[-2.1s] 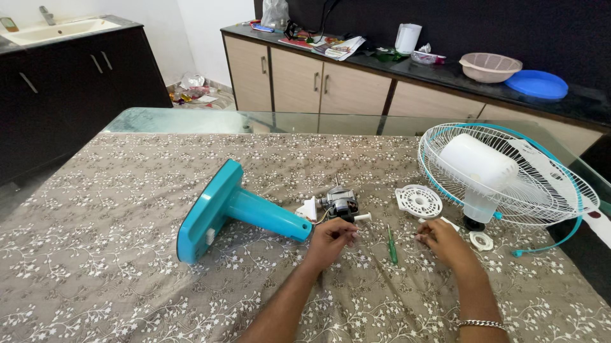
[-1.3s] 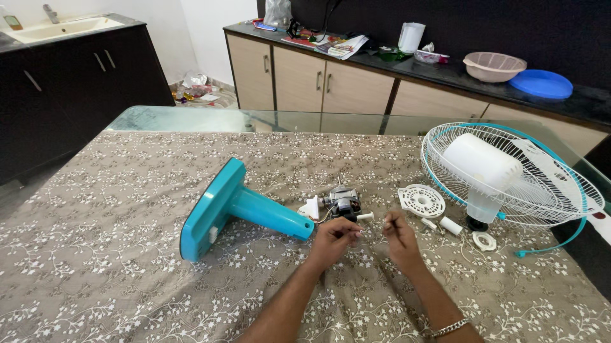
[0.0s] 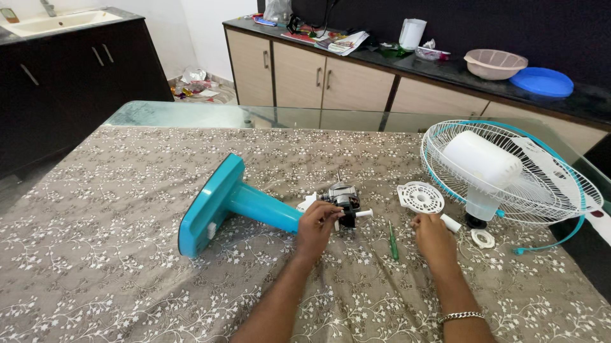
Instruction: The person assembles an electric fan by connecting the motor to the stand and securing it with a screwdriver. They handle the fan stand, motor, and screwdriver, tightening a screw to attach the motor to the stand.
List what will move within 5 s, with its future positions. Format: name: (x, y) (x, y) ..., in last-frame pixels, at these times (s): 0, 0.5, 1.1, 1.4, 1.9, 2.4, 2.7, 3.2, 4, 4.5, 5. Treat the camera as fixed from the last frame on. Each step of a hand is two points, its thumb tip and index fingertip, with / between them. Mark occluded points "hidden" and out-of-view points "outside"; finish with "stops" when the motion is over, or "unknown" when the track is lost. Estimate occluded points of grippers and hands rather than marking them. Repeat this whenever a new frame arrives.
fan motor: (344, 199) (344, 199) (344, 199) (342, 200) (342, 200) (341, 199) (339, 199) (336, 200) (332, 199) stops
left hand: (338, 214)/(339, 208) (347, 224)/(348, 218) (349, 228)/(342, 214) (336, 238)/(324, 202) (336, 231)/(331, 209) (337, 222)/(332, 202) (338, 221)/(333, 203) (338, 223)/(333, 203) (338, 227)/(333, 205) stops
right hand: (418, 225)/(415, 222) (359, 232)/(356, 221) (356, 230)/(352, 224) (357, 228)/(353, 222) (359, 230)/(353, 222) (350, 203)/(350, 201) (344, 196)/(345, 194) (340, 197)/(339, 195) stops

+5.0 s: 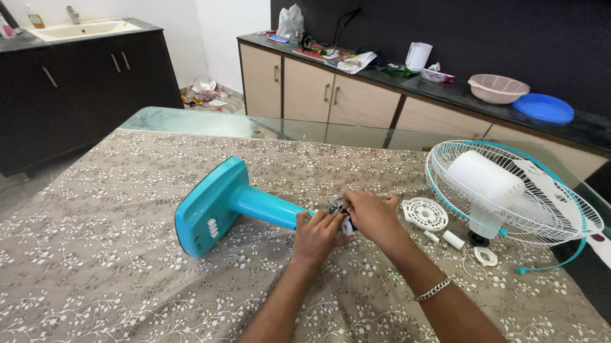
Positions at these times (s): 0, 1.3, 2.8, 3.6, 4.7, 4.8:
green screwdriver: (398, 260) (398, 260) (394, 252) (365, 206) (358, 209) (359, 210)
right hand: (351, 207)/(347, 205) (354, 232)/(359, 208) (394, 261)/(404, 253) (361, 210)/(368, 202) (352, 216)/(359, 204) (352, 217)/(356, 205)

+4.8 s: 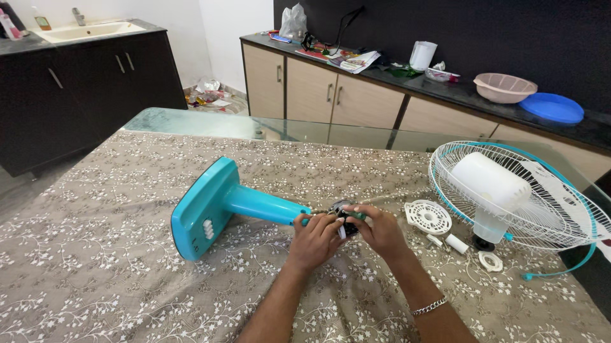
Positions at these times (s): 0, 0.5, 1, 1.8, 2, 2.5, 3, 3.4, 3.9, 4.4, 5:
right hand: (351, 220)/(356, 208) (349, 220)/(344, 213) (353, 220)/(349, 209) (350, 225)/(344, 214) stops

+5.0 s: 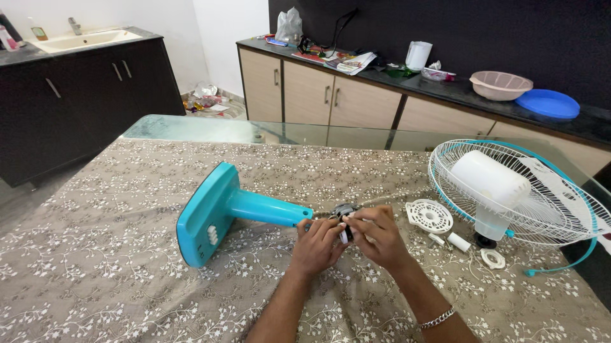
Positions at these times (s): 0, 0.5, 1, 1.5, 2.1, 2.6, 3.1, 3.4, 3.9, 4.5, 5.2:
green screwdriver: hidden hidden hidden hidden hidden hidden hidden hidden hidden (357, 210) (394, 229)
left hand: (345, 243)/(342, 225) (345, 243)/(341, 224) (344, 243)/(340, 224) (346, 243)/(341, 225) (344, 244)/(339, 225) (345, 243)/(340, 225) (344, 243)/(339, 227) (345, 242)/(340, 225) (344, 242)/(339, 225) (344, 245)/(340, 226) (335, 253)/(332, 235)
right hand: (352, 230)/(347, 220) (352, 227)/(348, 217) (351, 228)/(346, 218) (351, 227)/(345, 215) (349, 229)/(343, 219) (347, 234)/(340, 222) (348, 233)/(341, 222) (351, 230)/(344, 221) (354, 229)/(346, 217) (350, 216)/(355, 202) (386, 232)/(386, 225)

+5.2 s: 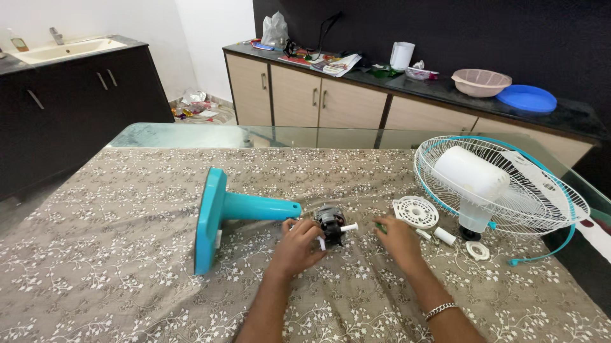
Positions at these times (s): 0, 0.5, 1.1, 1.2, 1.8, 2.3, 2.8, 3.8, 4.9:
fan motor: (329, 224) (329, 238) (328, 235) (328, 235) (328, 235) (328, 235) (323, 237) (344, 229) (347, 234)
left hand: (325, 254)/(321, 236) (300, 222)/(296, 217) (250, 214)/(259, 217) (249, 213)/(258, 216) (270, 209)/(246, 217) (259, 209)/(248, 206) (261, 211)/(245, 209) (265, 217)/(255, 203) (267, 210)/(261, 199)
right hand: (374, 231)/(374, 223) (354, 234)/(358, 234) (454, 329)/(448, 316) (452, 326)/(450, 315) (353, 204)/(353, 200) (336, 204)/(336, 207) (327, 211)/(321, 214) (359, 196)/(352, 192) (368, 205)/(360, 202)

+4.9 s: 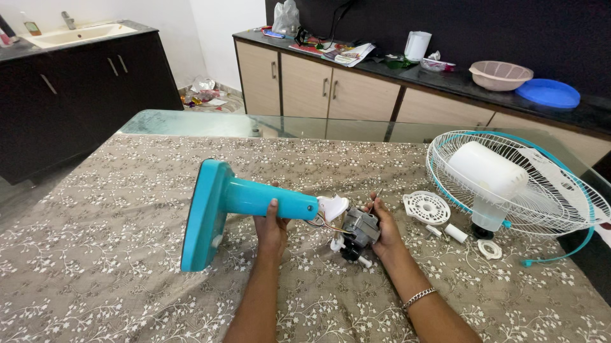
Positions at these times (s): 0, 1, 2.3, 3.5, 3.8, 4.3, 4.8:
teal fan stand: (235, 199) (240, 181) (240, 191) (231, 185) (241, 182) (236, 196) (230, 202)
left hand: (275, 202)/(270, 190) (284, 200)/(234, 196) (280, 199)/(276, 188) (282, 206)/(277, 193) (286, 209)/(272, 194) (288, 203)/(290, 185) (285, 207)/(286, 197)
right hand: (379, 200)/(370, 196) (379, 199)/(372, 193) (373, 201)/(365, 198) (373, 195)/(364, 192) (381, 197)/(374, 192) (381, 197)/(373, 193) (366, 197)/(356, 195)

